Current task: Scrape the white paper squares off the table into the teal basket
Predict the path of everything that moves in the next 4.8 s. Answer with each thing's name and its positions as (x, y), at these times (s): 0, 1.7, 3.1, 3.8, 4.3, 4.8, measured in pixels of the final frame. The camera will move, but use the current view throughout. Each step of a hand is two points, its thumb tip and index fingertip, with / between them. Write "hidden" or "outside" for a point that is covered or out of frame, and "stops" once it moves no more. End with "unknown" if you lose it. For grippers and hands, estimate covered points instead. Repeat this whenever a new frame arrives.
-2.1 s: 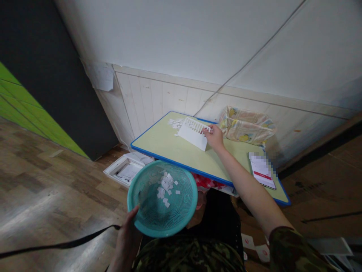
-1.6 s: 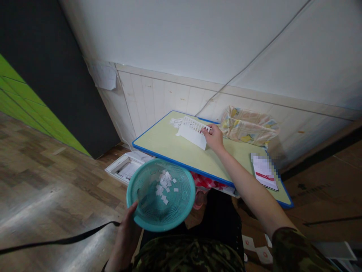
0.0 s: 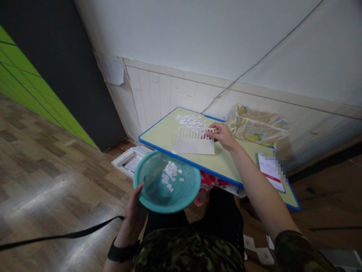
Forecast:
teal plastic basket: (167, 181) (197, 249) (159, 199) (166, 191) (164, 189) (168, 191)
white slotted scraper: (195, 141) (196, 134) (242, 175) outside outside (217, 193)
left hand: (144, 183)/(151, 177) (166, 232)/(167, 232) (137, 207)/(141, 199) (146, 199)/(150, 193) (147, 206)/(151, 195) (151, 204)/(153, 195)
right hand: (205, 134)/(208, 133) (207, 129)/(211, 129) (226, 130)/(215, 142) (172, 256)/(170, 259) (173, 244)/(176, 246) (193, 143)/(195, 160)

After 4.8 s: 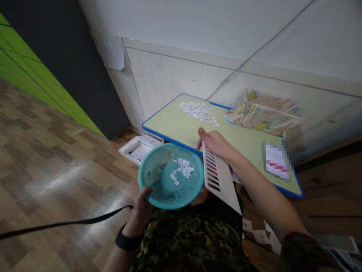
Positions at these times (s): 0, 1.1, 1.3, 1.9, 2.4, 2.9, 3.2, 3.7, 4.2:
white slotted scraper: (219, 178) (226, 114) (221, 114) (213, 113) (212, 114) (224, 115) (227, 115) (227, 116) (222, 118)
white paper square: hidden hidden hidden hidden hidden hidden (206, 120) (205, 125) (202, 128)
left hand: (155, 186)/(157, 179) (160, 183)/(160, 176) (160, 183)/(159, 175) (160, 182)/(159, 175) (159, 182)/(158, 175) (160, 182)/(159, 175) stops
right hand: (197, 129)/(199, 146) (233, 111)/(238, 107) (228, 111)/(233, 106) (220, 111)/(223, 106) (218, 112)/(221, 107) (231, 110)/(233, 106) (236, 111)/(238, 107) (234, 111)/(237, 108) (228, 113)/(232, 109)

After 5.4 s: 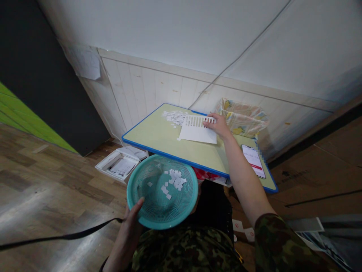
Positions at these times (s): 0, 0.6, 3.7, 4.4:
white slotted scraper: (199, 128) (199, 131) (192, 137) (199, 130)
white paper square: (179, 139) (177, 144) (171, 156) hidden
right hand: (203, 124)/(206, 120) (204, 126)/(207, 121) (196, 132)/(197, 127) (203, 125)/(206, 122)

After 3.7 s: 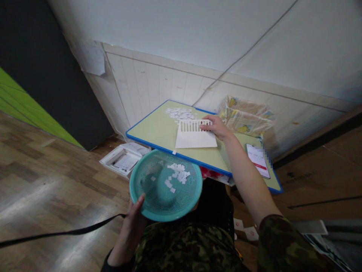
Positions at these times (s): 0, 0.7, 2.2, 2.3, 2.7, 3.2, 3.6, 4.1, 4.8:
white slotted scraper: (196, 134) (202, 128) (214, 124) (214, 124) (212, 126) (210, 124) (210, 128) (207, 130) (199, 135)
white paper square: hidden hidden (193, 132) (193, 132) (190, 134) (190, 136) (189, 138) (187, 143) (180, 152)
right hand: (200, 129)/(201, 124) (207, 123)/(210, 119) (219, 119)/(223, 116) (219, 119)/(223, 117) (217, 121)/(220, 118) (216, 120)/(219, 117) (215, 122)/(218, 119) (210, 125)/(212, 121) (203, 130)/(203, 125)

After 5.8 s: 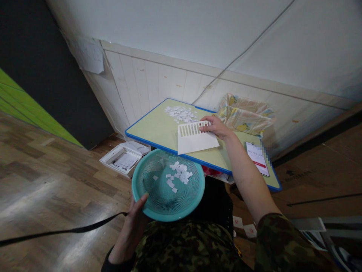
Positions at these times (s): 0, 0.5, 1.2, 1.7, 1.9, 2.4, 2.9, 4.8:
teal plastic basket: (168, 184) (169, 185) (169, 186) (168, 184) (169, 184) (170, 185) (170, 185) (171, 193)
white slotted scraper: (197, 137) (210, 123) (213, 125) (201, 132) (198, 134) (196, 135) (195, 139) hidden
white paper square: hidden (186, 139) (186, 139) (180, 147) (177, 151) (177, 152) hidden hidden
left hand: (148, 192)/(145, 180) (149, 191)/(147, 180) (149, 192)/(148, 182) (149, 191)/(148, 181) (149, 191)/(149, 182) (150, 192)/(151, 182) (150, 195)/(153, 189) (147, 203)/(150, 193)
right hand: (200, 131)/(200, 125) (215, 118)/(219, 114) (217, 121)/(220, 117) (205, 126)/(206, 123) (202, 128)/(203, 123) (199, 129)/(201, 124) (198, 132)/(198, 126) unknown

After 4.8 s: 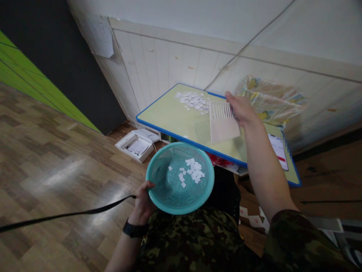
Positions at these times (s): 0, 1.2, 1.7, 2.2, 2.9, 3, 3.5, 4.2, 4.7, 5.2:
teal plastic basket: (180, 178) (188, 190) (188, 188) (186, 187) (186, 186) (188, 187) (189, 187) (190, 187) stops
left hand: (157, 184)/(160, 176) (172, 186)/(175, 177) (170, 185)/(172, 181) (167, 183)/(167, 183) (166, 184)/(167, 181) (166, 183)/(167, 181) (166, 183)/(167, 181) (166, 183)/(166, 187) (167, 183)/(168, 180) (167, 182)/(169, 182)

